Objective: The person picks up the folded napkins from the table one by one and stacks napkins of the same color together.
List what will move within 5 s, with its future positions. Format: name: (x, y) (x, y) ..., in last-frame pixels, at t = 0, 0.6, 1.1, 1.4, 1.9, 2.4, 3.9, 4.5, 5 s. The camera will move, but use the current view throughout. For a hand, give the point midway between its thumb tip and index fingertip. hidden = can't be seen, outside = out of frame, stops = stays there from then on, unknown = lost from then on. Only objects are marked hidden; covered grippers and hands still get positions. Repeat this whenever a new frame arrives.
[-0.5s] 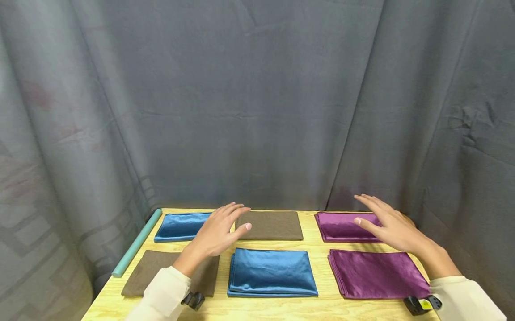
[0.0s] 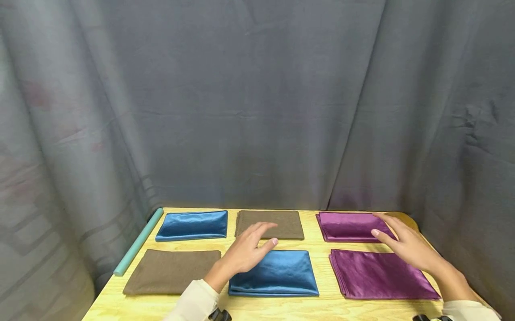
left hand: (280, 235) (316, 252) (339, 264) (346, 269) (347, 275) (352, 274) (360, 278) (357, 277) (350, 268)
right hand: (379, 224) (400, 245) (416, 255) (420, 258) (423, 264) (422, 266) (414, 274) (415, 278) (419, 269)

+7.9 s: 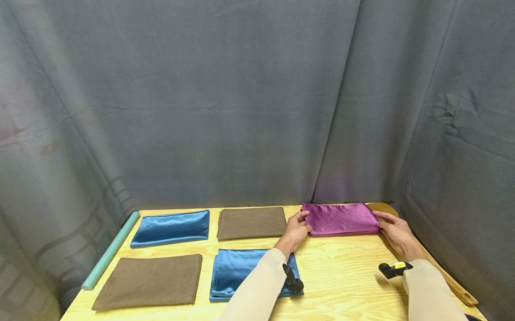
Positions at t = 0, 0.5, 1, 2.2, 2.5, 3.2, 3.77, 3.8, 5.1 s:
folded blue satin napkin: (245, 271) (245, 271) (245, 271) (245, 271) (245, 271) (245, 271) (253, 278) (253, 278) (257, 280)
left hand: (315, 222) (315, 223) (314, 224) (258, 248) (238, 258) (219, 270) (222, 271) (222, 271) (235, 273)

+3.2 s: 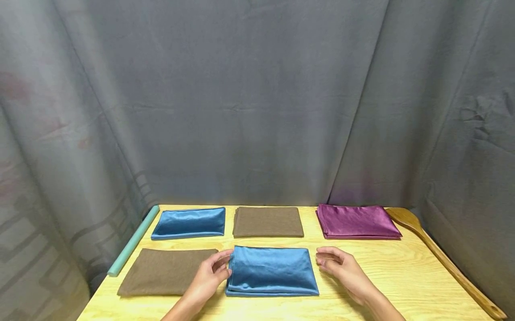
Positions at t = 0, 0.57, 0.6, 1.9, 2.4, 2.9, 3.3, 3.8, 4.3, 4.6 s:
folded blue satin napkin: (272, 271) (273, 272) (273, 272) (277, 274) (276, 274) (276, 273) (278, 273) (277, 262) (259, 239) (243, 228)
left hand: (235, 266) (238, 267) (238, 267) (251, 269) (252, 271) (248, 273) (247, 271) (242, 258) (223, 234) (210, 223)
right hand: (323, 258) (317, 266) (317, 266) (313, 268) (312, 271) (312, 273) (313, 270) (314, 261) (298, 239) (283, 229)

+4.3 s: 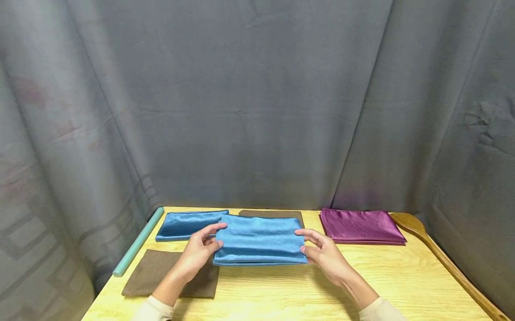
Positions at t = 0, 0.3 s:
folded blue satin napkin: (260, 240) (245, 229)
left hand: (226, 237) (213, 225)
right hand: (300, 243) (286, 232)

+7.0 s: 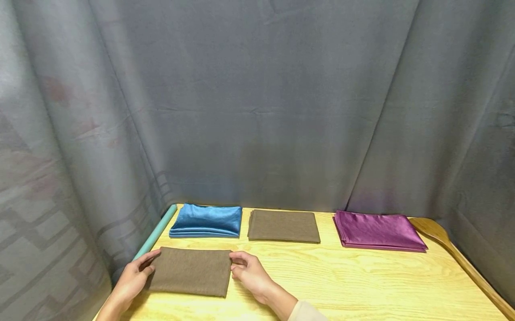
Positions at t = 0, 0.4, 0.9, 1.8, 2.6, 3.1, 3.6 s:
folded brown cloth napkin: (188, 271) (189, 272) (191, 273) (191, 274) (201, 274) (206, 273) (221, 259)
left hand: (156, 262) (158, 262) (164, 261) (167, 265) (167, 270) (172, 271) (183, 257)
right hand: (232, 266) (232, 267) (232, 267) (227, 271) (240, 268) (245, 268) (260, 255)

